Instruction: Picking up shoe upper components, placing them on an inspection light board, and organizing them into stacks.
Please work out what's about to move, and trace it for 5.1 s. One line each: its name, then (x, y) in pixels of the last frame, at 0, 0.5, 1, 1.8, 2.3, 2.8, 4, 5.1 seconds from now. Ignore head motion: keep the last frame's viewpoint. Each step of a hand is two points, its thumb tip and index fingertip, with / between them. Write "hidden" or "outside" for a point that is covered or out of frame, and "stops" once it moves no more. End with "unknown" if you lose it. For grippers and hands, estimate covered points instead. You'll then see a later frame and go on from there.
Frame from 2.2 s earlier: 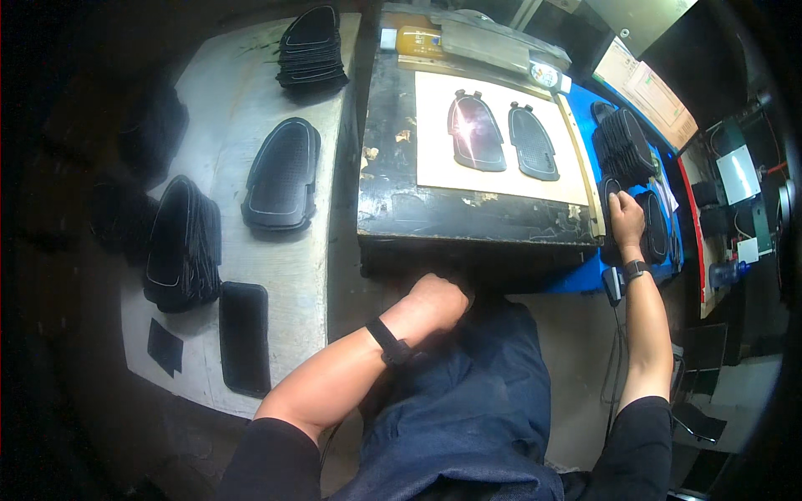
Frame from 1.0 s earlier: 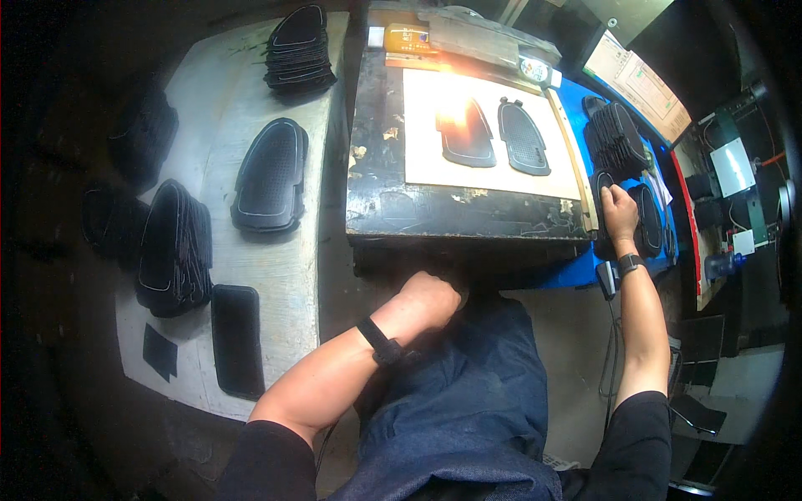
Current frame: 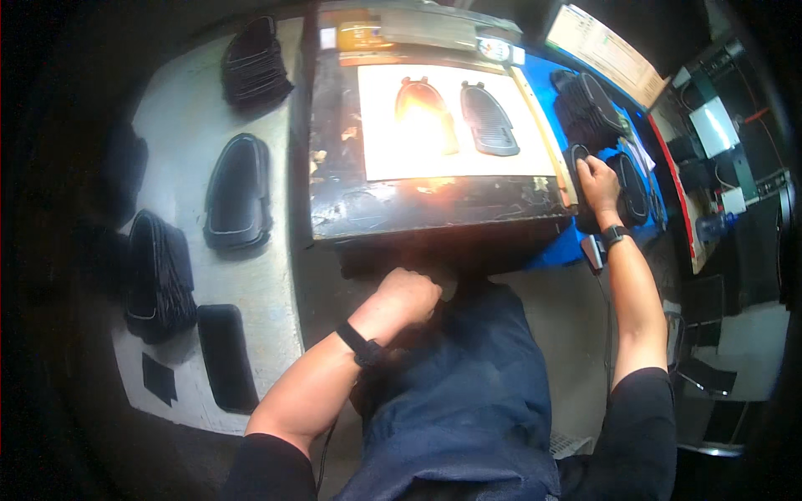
black shoe upper piece with white outline: (489, 120) (489, 120) (489, 120) (485, 120) (590, 177) stops
black shoe upper piece with white outline: (632, 185) (632, 185) (632, 185) (632, 185) (632, 185) hidden (630, 158) (479, 115)
left hand: (426, 308)/(425, 301) (425, 310)/(422, 298) (425, 309)/(422, 298) (424, 306)/(423, 294) (416, 304)/(421, 288) stops
right hand: (580, 159)/(588, 169) (580, 160)/(586, 170) (580, 161)/(583, 165) (497, 108)/(504, 108) (601, 166)/(614, 156) (572, 183)/(587, 158) (644, 158)/(643, 140) (493, 111)/(485, 101)

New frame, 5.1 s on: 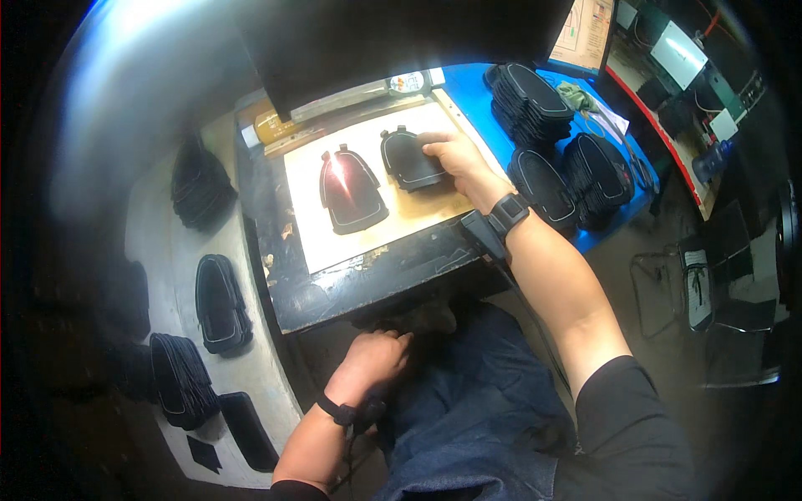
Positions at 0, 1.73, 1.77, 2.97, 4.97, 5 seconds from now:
right hand: (423, 149)/(415, 139) (446, 185)/(439, 179) (447, 185)/(440, 180) (541, 265)/(535, 259) (574, 268)/(574, 271) (574, 267)/(575, 268)

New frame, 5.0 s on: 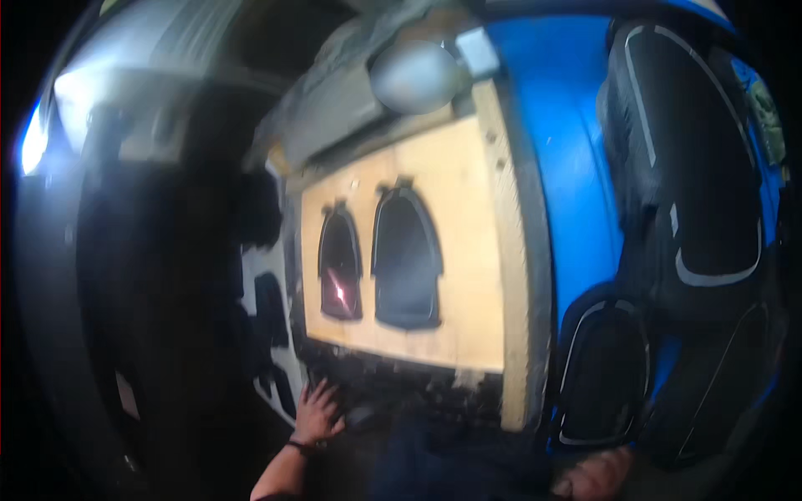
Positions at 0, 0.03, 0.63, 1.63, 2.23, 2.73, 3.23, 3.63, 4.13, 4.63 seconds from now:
left hand: (343, 419)/(339, 400) (343, 418)/(339, 399) (330, 388)/(334, 380) (243, 407)/(234, 402) (298, 374)/(304, 366) (311, 377)/(314, 371) stops
right hand: (559, 481)/(570, 475) (562, 480)/(573, 474) (595, 426)/(599, 432) (616, 399)/(621, 393) (602, 415)/(611, 412) (605, 421)/(610, 417) (604, 420)/(611, 416) (598, 420)/(605, 415) (591, 425)/(597, 421) (590, 421)/(598, 417)

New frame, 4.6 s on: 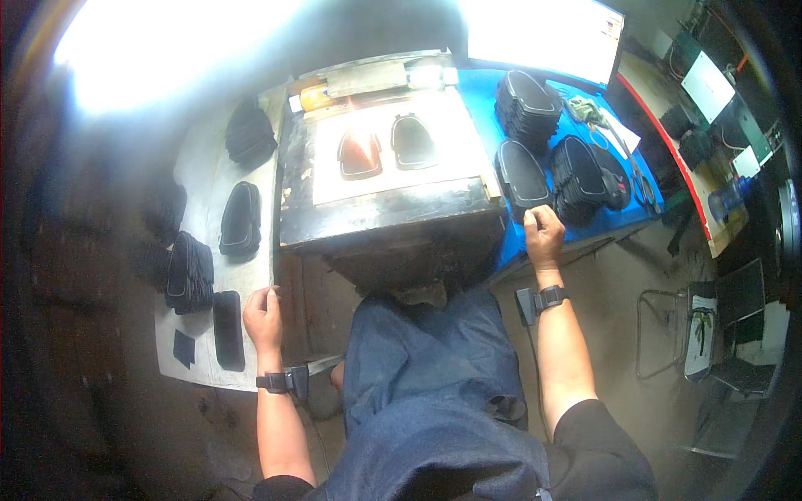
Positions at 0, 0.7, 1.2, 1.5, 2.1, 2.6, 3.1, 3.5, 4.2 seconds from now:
left hand: (271, 292)/(275, 289) (269, 292)/(272, 289) (269, 292)/(273, 289) (268, 293)/(272, 290) (269, 290)/(273, 288) (270, 291)/(274, 288) (271, 291)/(273, 288) (270, 293)/(272, 290) (292, 254)/(259, 218)
right hand: (528, 211)/(531, 217) (527, 212)/(530, 218) (527, 212)/(529, 218) (528, 213)/(530, 219) (542, 200)/(544, 204) (500, 167)/(525, 147) (502, 170)/(526, 148) (503, 159)/(513, 162) (508, 160)/(519, 163)

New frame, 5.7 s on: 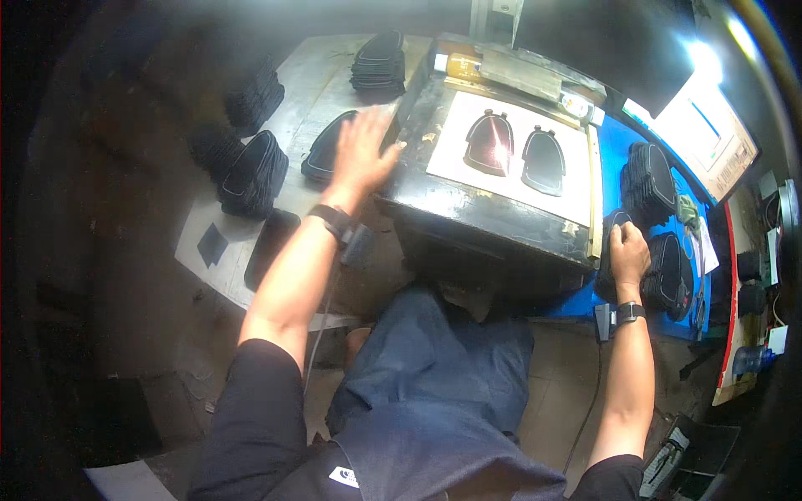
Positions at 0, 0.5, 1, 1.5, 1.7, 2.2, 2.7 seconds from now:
left hand: (395, 147)/(387, 114) (361, 157)/(350, 120) (370, 131)/(343, 104) (361, 130)/(339, 99) (358, 140)/(331, 102) (362, 145)/(321, 103) (344, 170)/(321, 120)

